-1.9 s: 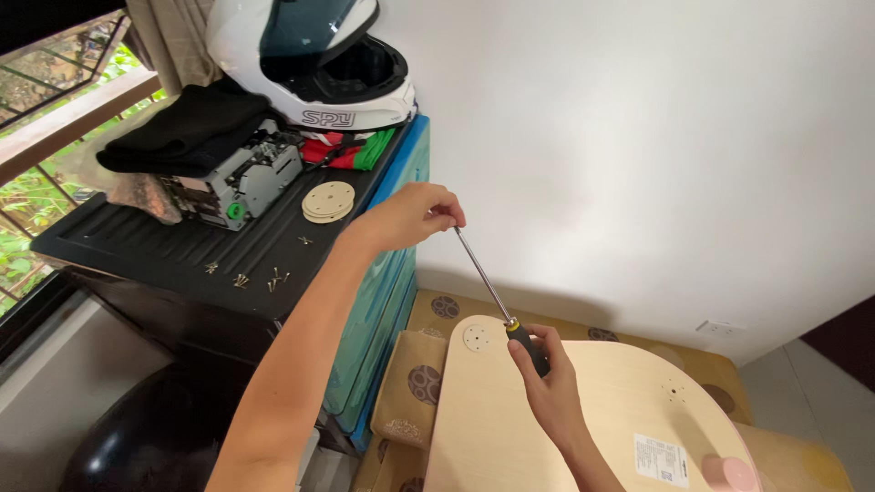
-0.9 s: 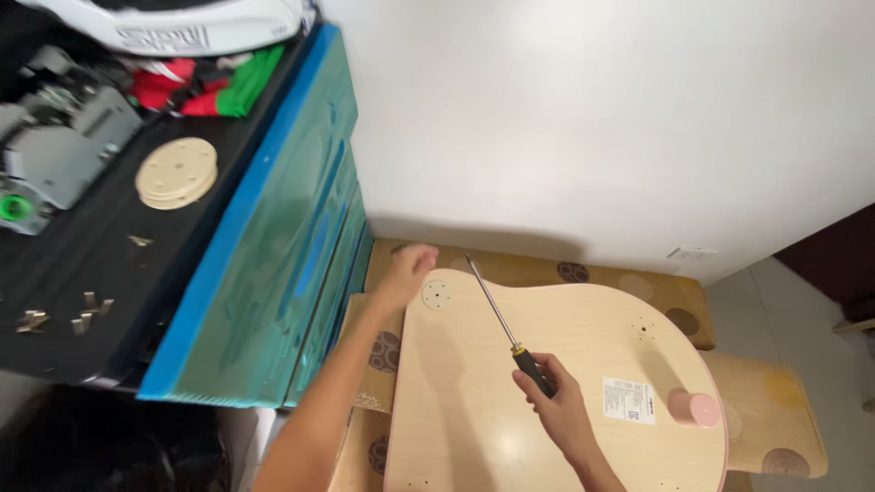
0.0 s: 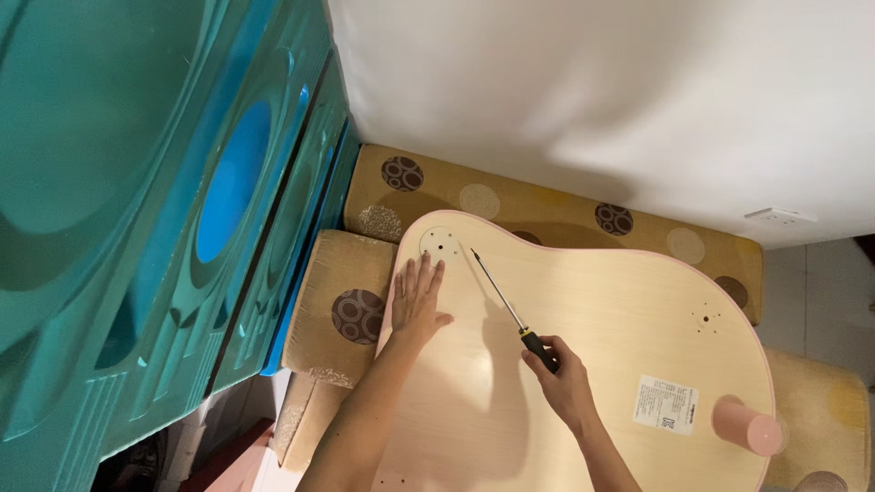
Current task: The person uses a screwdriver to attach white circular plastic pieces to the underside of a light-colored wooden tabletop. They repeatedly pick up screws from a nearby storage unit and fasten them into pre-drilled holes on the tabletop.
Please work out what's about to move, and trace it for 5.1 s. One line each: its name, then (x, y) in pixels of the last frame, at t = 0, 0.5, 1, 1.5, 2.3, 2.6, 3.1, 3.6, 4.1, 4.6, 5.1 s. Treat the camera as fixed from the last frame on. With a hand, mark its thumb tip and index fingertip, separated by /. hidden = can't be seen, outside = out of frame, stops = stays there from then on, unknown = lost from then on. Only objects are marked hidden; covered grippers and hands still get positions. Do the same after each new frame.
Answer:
black and yellow screwdriver: (518, 321) (517, 313) (514, 303) (516, 291) (512, 248) (501, 237) (491, 232) (490, 228) (543, 266) (529, 237) (523, 239)
small metal screw: (473, 250) (471, 245) (462, 248) (461, 246) (461, 241) (461, 241) (460, 242) (457, 240) (471, 237) (477, 229) (469, 236)
left hand: (451, 321)/(439, 259) (453, 318)/(439, 256) (456, 314)/(442, 253) (457, 312)/(444, 250) (460, 307)/(453, 246) (462, 306)/(455, 246) (461, 305)/(456, 247) (461, 304)/(454, 245) (465, 304)/(456, 244) (466, 303)/(460, 243) (466, 300)/(463, 242)
right hand: (525, 351)/(531, 347) (524, 341)/(531, 338) (525, 328)/(537, 321) (529, 314)/(541, 303) (520, 262)/(537, 254) (509, 245)/(519, 232) (498, 231)/(508, 216) (499, 225)/(503, 207) (532, 266)/(519, 242) (543, 233)/(534, 222) (536, 242)/(536, 232)

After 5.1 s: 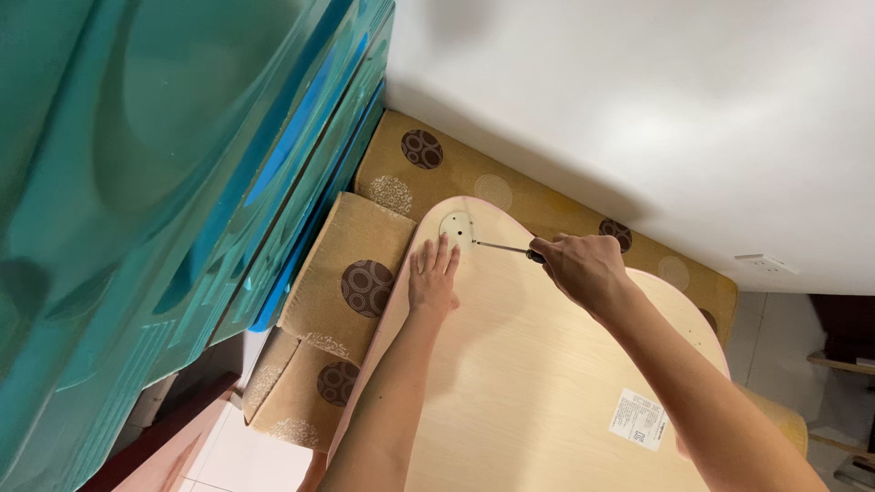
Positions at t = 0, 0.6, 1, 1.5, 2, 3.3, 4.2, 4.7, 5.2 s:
black and yellow screwdriver: (530, 253) (529, 249) (527, 247) (525, 247) (521, 236) (510, 239) (525, 253) (529, 230) (529, 235)
left hand: (451, 305)/(457, 245) (453, 305)/(457, 243) (453, 303)/(457, 242) (454, 303)/(458, 242) (455, 307)/(457, 245) (452, 307)/(455, 247) (471, 269)/(470, 261) (487, 243)/(485, 239) (487, 245)/(485, 243)
right hand: (545, 258)/(544, 248) (545, 253)/(544, 247) (543, 250)/(540, 244) (548, 245)/(534, 229) (532, 233)/(551, 226) (511, 231)/(529, 229) (559, 229)/(571, 234) (547, 228)/(556, 205) (546, 235)/(552, 211)

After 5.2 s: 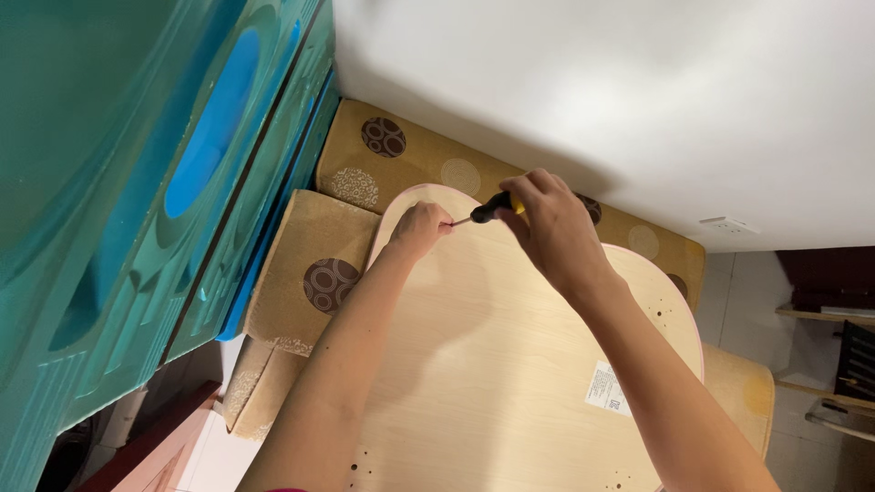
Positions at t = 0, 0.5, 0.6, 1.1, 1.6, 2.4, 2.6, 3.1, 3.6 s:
black and yellow screwdriver: (481, 215) (466, 220) (464, 226) (479, 220) (474, 209) (474, 206) (478, 212) (477, 211) (480, 205)
left hand: (452, 229)/(450, 227) (424, 278)/(424, 239) (422, 285)/(425, 238) (414, 295)/(428, 234) (416, 304)/(429, 235) stops
right hand: (498, 214)/(502, 188) (467, 218)/(484, 196) (471, 229)/(476, 205) (486, 228)/(504, 212) (484, 203)/(514, 203) (476, 204)/(492, 191) (483, 200)/(516, 197) (487, 203)/(521, 202) (485, 198)/(511, 195)

